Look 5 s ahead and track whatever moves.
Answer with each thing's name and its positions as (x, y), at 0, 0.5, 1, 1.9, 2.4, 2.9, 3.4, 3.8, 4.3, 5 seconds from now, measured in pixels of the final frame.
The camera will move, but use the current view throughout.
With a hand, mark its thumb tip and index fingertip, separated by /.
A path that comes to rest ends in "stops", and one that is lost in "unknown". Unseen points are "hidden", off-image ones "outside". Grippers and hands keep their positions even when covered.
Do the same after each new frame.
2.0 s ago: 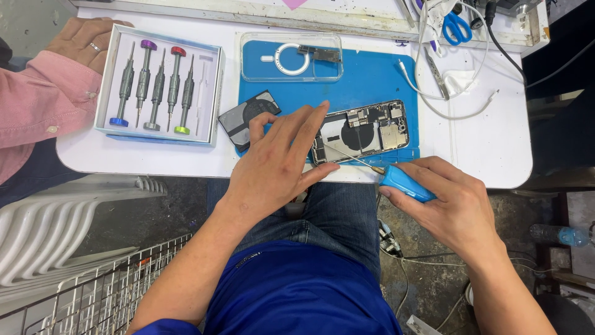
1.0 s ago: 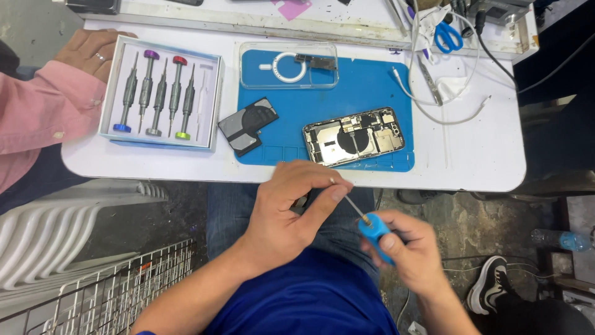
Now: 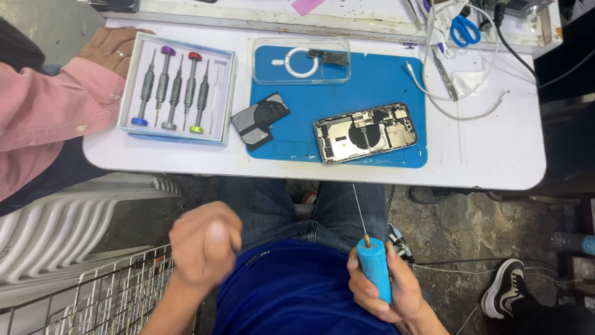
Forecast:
opened smartphone chassis: (365, 132) (365, 132) (363, 126) (361, 123) (364, 120) (363, 119) (362, 123) (364, 121) (364, 123) (360, 126)
blue-handled rotary tool with thin metal rod: (371, 253) (386, 240) (427, 176) (428, 169) (432, 167) (426, 165) (423, 166) (425, 164) (424, 166) (414, 165)
left hand: (221, 224)/(231, 243) (191, 249)/(185, 260) (338, 163)/(323, 109) (327, 149)/(330, 104) stops
right hand: (388, 243)/(352, 266) (406, 236)/(364, 244) (419, 194)/(421, 180) (420, 189)/(427, 161) (423, 186)/(431, 161) (419, 186)/(428, 161) (418, 184)/(425, 161) (419, 185)/(425, 160) (418, 185)/(423, 161) (413, 182)/(417, 157)

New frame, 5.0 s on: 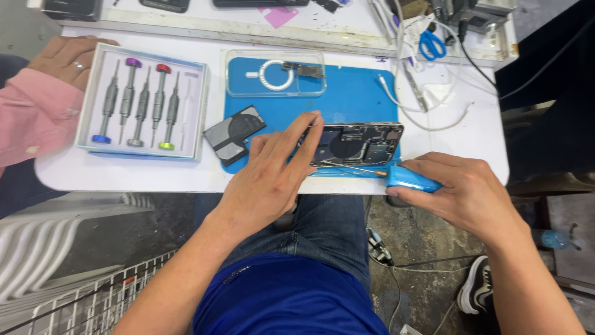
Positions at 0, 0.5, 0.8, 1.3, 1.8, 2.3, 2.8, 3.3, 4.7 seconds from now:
opened smartphone chassis: (351, 144) (356, 143) (357, 143) (356, 143) (356, 144) (355, 146) (355, 147) (354, 147) (371, 148)
blue-handled rotary tool with thin metal rod: (400, 177) (406, 177) (401, 176) (409, 176) (408, 173) (411, 171) (409, 172) (409, 171) (344, 279)
left hand: (314, 164)/(322, 123) (316, 164)/(324, 125) (319, 166)/(326, 125) (318, 165)/(325, 124) (316, 164)/(325, 125) (310, 161)/(325, 126) (311, 160)/(325, 127) (316, 166)/(325, 128) (211, 260)/(220, 259)
right hand: (400, 194)/(402, 169) (402, 195)/(405, 171) (399, 193)/(402, 169) (405, 193)/(410, 170) (406, 190)/(408, 168) (412, 187)/(416, 168) (408, 188)/(413, 170) (409, 189)/(411, 170) (366, 271)/(335, 290)

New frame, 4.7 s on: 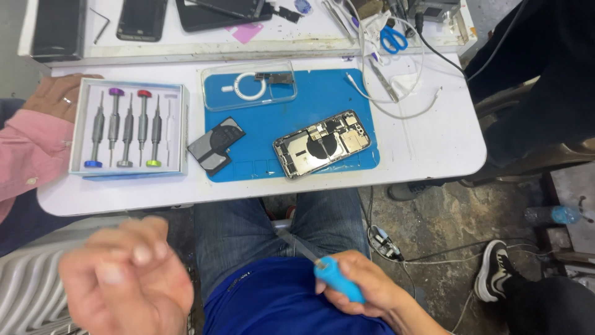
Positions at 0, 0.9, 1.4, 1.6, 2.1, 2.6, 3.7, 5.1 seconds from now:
opened smartphone chassis: (322, 144) (322, 144) (316, 128) (317, 123) (317, 124) stops
blue-handled rotary tool with thin metal rod: (328, 272) (397, 191) (382, 177) (379, 171) stops
left hand: (183, 263)/(193, 262) (313, 178)/(301, 137) (321, 154)/(296, 114) (322, 154)/(295, 112) (323, 155)/(295, 114) (323, 155)/(296, 113) stops
right hand: (346, 261)/(322, 284) (394, 202)/(387, 191) (376, 183)/(385, 169) (369, 179)/(379, 165) (365, 179)/(376, 166) stops

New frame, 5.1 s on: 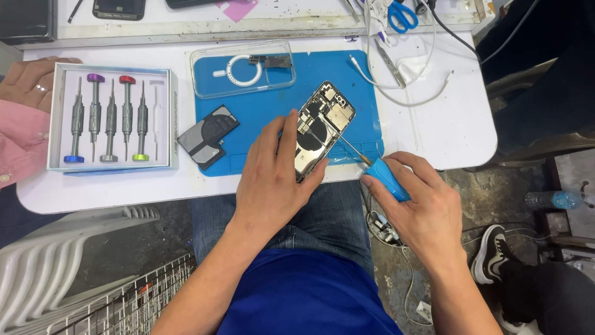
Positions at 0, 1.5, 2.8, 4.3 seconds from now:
blue-handled rotary tool with thin metal rod: (379, 172) (391, 180) stops
right hand: (367, 178)/(380, 164) (380, 190)/(389, 171) stops

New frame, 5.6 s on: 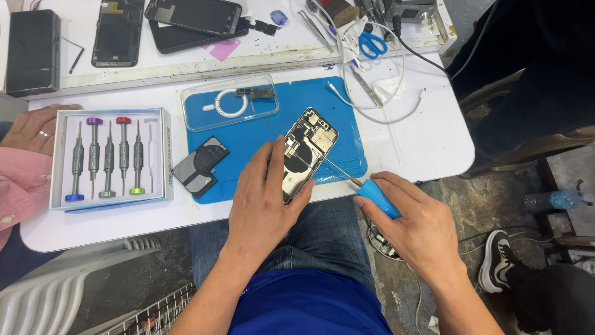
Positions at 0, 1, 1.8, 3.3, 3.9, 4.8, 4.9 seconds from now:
opened smartphone chassis: (303, 154) (303, 153) (306, 157) (293, 153) (295, 120) (238, 121) (239, 122)
blue-handled rotary tool with thin metal rod: (370, 191) (371, 190) (378, 231) (372, 231) (377, 218) (289, 161) (289, 157)
left hand: (313, 181)/(283, 141) (313, 180)/(283, 141) (320, 198)/(304, 167) (286, 180)/(274, 154) (317, 130)/(284, 92) (216, 115)/(215, 93) (217, 120)/(217, 97)
right hand: (360, 201)/(370, 184) (361, 200)/(370, 182) (383, 242)/(375, 223) (377, 239)/(361, 227) (382, 226)/(361, 215) (276, 169)/(292, 151) (274, 168)/(291, 151)

